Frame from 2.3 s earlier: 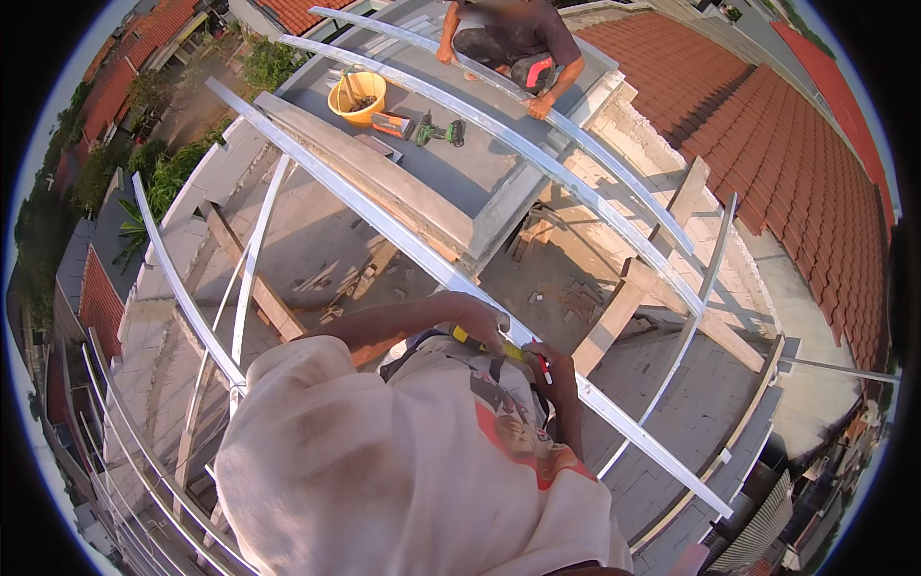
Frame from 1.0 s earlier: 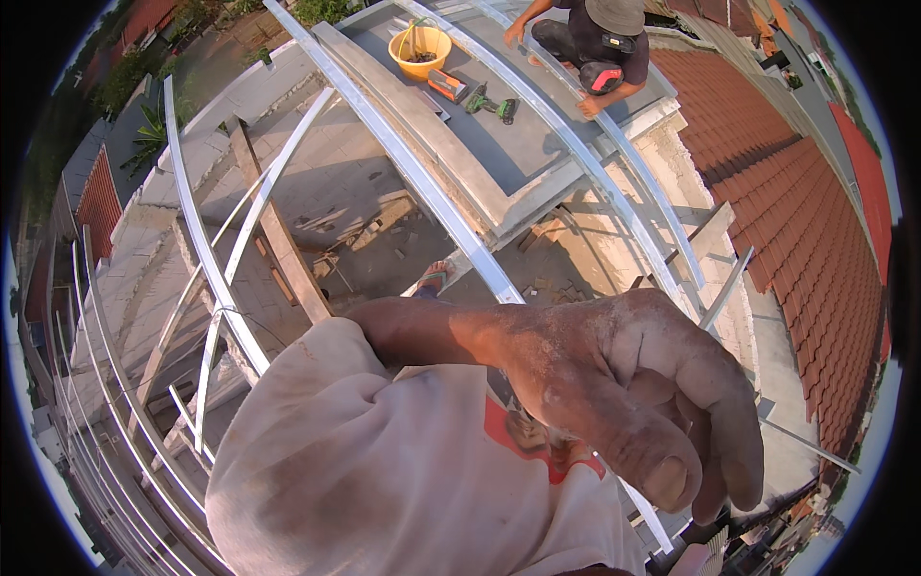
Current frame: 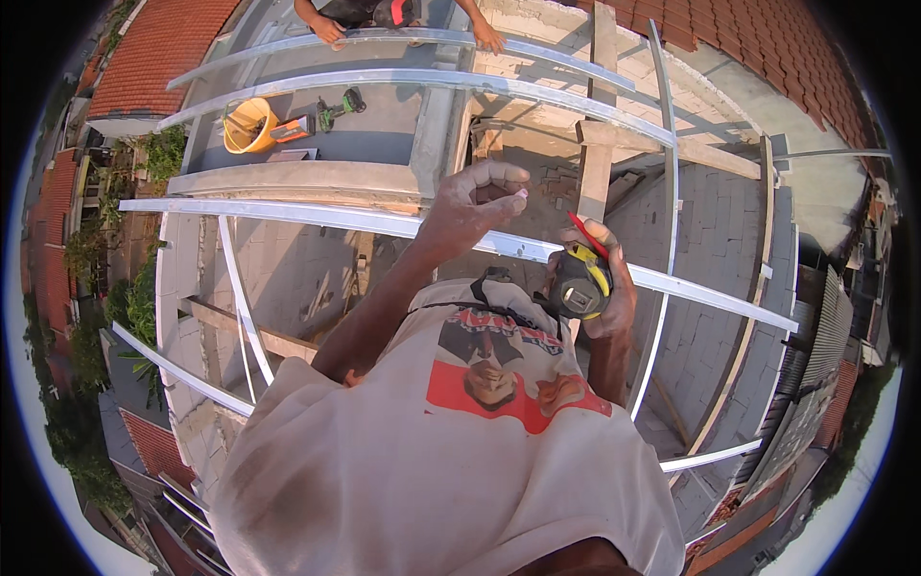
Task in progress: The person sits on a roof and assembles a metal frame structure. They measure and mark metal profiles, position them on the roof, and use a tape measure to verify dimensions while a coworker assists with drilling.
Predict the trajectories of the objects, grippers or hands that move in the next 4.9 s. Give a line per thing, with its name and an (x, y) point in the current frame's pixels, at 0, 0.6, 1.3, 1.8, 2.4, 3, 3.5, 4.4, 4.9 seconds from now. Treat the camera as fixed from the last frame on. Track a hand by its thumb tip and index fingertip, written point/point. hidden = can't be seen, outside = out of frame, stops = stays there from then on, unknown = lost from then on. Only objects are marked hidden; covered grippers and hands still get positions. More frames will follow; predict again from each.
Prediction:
yellow and black tape measure: (578, 284) (559, 288) (550, 299) (549, 286) (549, 271) (552, 273) (541, 284) (576, 296) (565, 291)
red marker with white ends: (589, 236) (557, 235) (547, 249) (553, 233) (514, 217) (527, 227) (526, 226) (528, 262) (538, 277)
left hand: (522, 202)/(524, 178) (534, 223)/(540, 206) (534, 240)/(542, 233) (541, 223)/(549, 221) (504, 190)/(505, 180) (523, 185)/(529, 184) (513, 184)/(526, 189) (481, 307)/(470, 291) (468, 317)/(446, 305)
right hand: (623, 249)/(589, 224) (596, 246)/(556, 231) (583, 266)/(546, 256) (584, 260)/(553, 239) (542, 255)/(539, 249) (533, 263)/(536, 259) (533, 256)/(529, 261) (526, 274)/(537, 270) (538, 292)/(550, 290)

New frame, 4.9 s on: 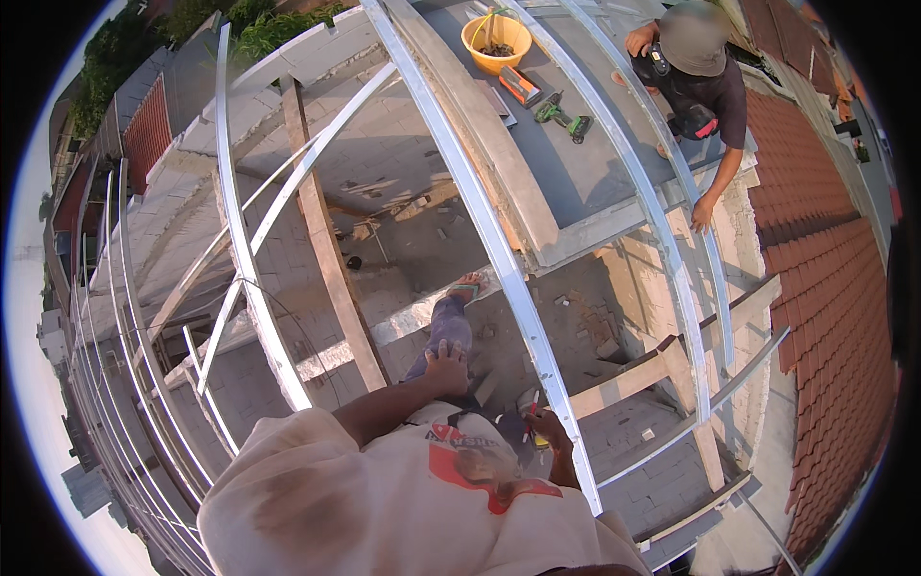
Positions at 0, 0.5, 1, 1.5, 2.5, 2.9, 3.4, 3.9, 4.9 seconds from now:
yellow and black tape measure: (538, 432) (559, 306) (577, 218) (572, 214) (560, 206) stops
red marker with white ends: (535, 405) (567, 285) (579, 198) (570, 198) (552, 199) stops
left hand: (466, 381)/(462, 352) (439, 375)/(434, 345) (451, 357)/(430, 328) (451, 353)/(428, 328) (451, 354)/(427, 329) (461, 223)/(432, 204) (471, 163)/(429, 160) stops
right hand: (524, 415)/(531, 422) (566, 276)/(563, 278) (571, 192)/(575, 200) (574, 220)/(579, 217) (534, 216)/(553, 210) (535, 219)/(553, 214) stops

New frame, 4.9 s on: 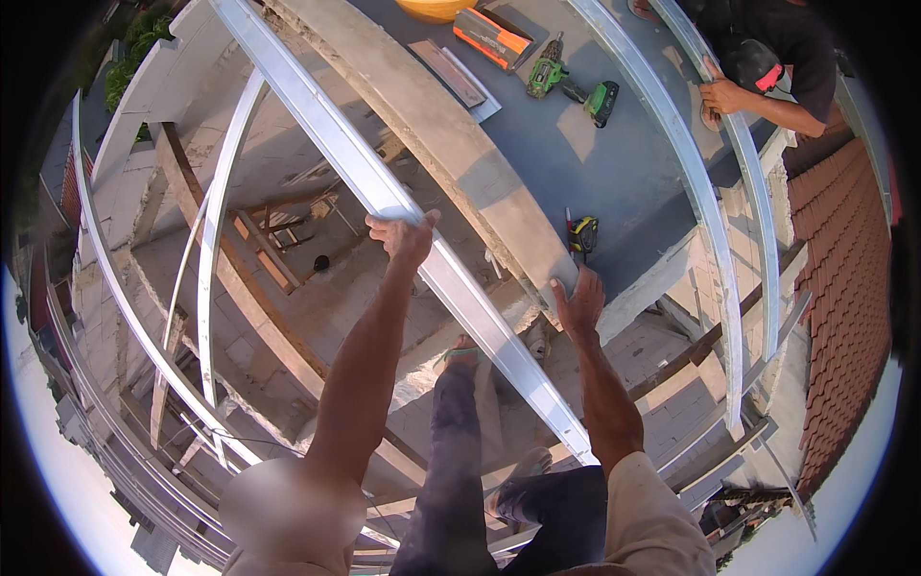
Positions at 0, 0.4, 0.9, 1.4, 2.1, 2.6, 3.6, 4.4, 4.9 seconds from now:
short metal channel with mortar spots: (448, 73) (448, 73) (448, 73) (448, 73) (448, 73) (448, 73) (448, 73) (450, 60) (498, 39)
short metal channel: hidden hidden hidden hidden hidden hidden hidden (463, 69) (510, 27)
left hand: (436, 215)/(366, 218) (439, 213)/(373, 217) (442, 226)/(376, 229) (433, 243)/(365, 258) (407, 231)/(345, 241) (432, 231)/(362, 242) (455, 268)/(393, 280) (460, 266)/(397, 279) (542, 56)/(478, 42)
right hand: (549, 283)/(578, 263) (632, 291)/(639, 264) (673, 283)/(677, 269) (661, 263)/(658, 250) (652, 244)/(652, 237) (640, 217)/(637, 210) (505, 94)/(507, 100) (466, 69)/(455, 78) (528, 95)/(515, 24)

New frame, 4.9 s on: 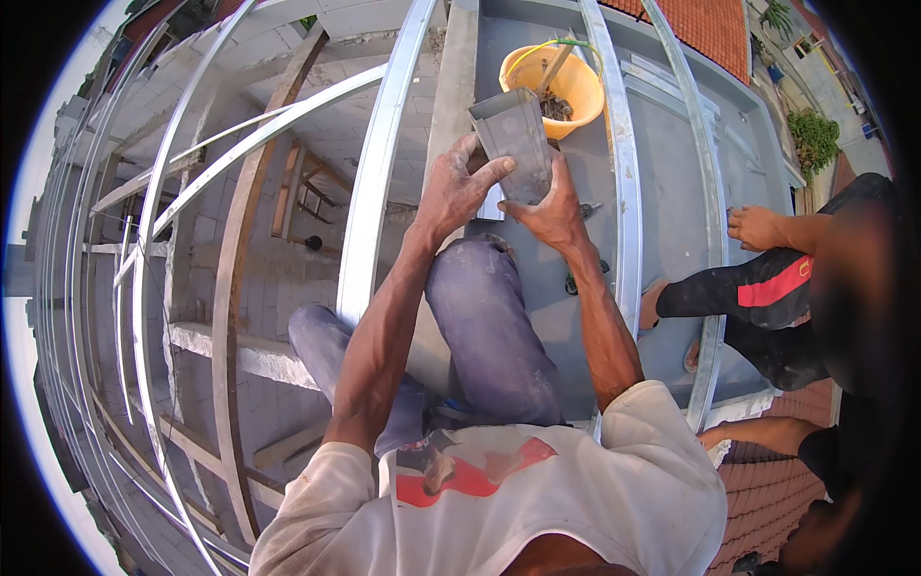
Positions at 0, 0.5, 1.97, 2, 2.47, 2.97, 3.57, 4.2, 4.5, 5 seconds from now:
short metal channel with mortar spots: (514, 147) (533, 188) (526, 200) (525, 202) (563, 197) (580, 212) (565, 243) (454, 271) (354, 300) (392, 310)
short metal channel: (524, 141) (544, 182) (543, 188) (543, 188) (583, 183) (606, 169) (592, 137) (616, 135) (626, 147) (501, 112)
left hand: (518, 166)/(496, 138) (524, 173)/(519, 166) (518, 173)/(502, 177) (518, 174)/(503, 178) (562, 175)/(547, 166) (586, 192)/(562, 186) (577, 213)/(561, 217) (406, 227)/(452, 232) (323, 273)/(369, 265) (359, 291)/(403, 290)
right hand: (502, 197)/(536, 146) (556, 182)/(551, 177) (556, 157)/(548, 160) (555, 158)/(550, 161) (599, 160)/(593, 165) (643, 173)/(620, 175) (629, 127)/(614, 145) (641, 120)/(605, 112) (684, 122)/(598, 104) (506, 73)/(461, 59)

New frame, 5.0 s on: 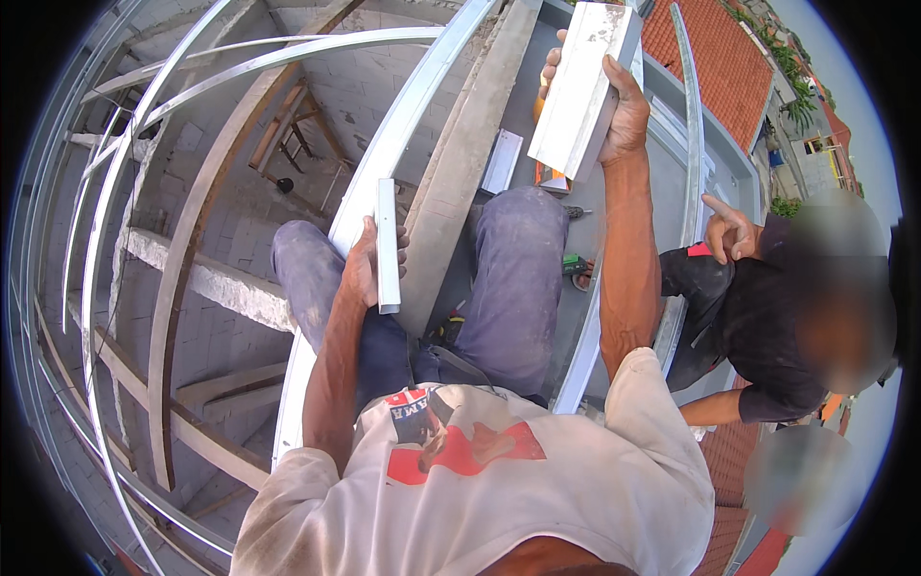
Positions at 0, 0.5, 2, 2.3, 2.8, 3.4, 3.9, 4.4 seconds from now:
short metal channel with mortar spots: (387, 246) (418, 271) (421, 270) (420, 271) (423, 273) (417, 261) (377, 236) (381, 192)
short metal channel: (583, 89) (332, 128) (324, 168) (322, 169) (304, 165) hidden (371, 176) (385, 175)
left hand: (361, 218)/(402, 230) (421, 240)/(435, 256) (424, 243)/(432, 255) (423, 245)/(430, 257) (428, 242)/(430, 251) (416, 241)/(431, 247) (362, 213)/(381, 200) (326, 185)/(365, 164)
right hand: (608, 63)/(562, 38) (362, 138)/(359, 87) (347, 184)/(328, 142) (348, 184)/(330, 141) (332, 178)/(313, 136) unknown

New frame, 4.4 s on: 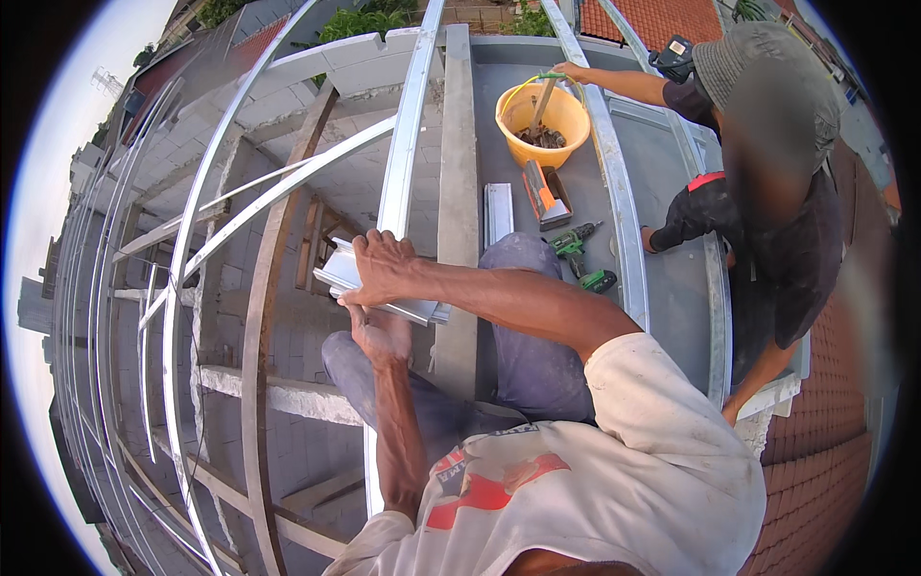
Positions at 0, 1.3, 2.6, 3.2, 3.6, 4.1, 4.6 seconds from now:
short metal channel with mortar spots: (383, 292) (565, 297) (565, 344) hidden hidden hidden hidden
short metal channel: (380, 278) (562, 289) (568, 347) hidden hidden hidden hidden
tapered metal channel piece: hidden (543, 46) (576, 74) (562, 71) (498, 132) (492, 139) (506, 141)
left hand: (342, 299)/(369, 270) (405, 311)/(361, 293) (408, 315)/(362, 289) (415, 313)/(368, 288) stops
right hand: (348, 305)/(369, 248) (561, 319)/(582, 286) (588, 105)/(619, 50) (534, 110)/(552, 80) (476, 136)/(462, 118) (452, 164)/(451, 140) (473, 154)/(471, 139)

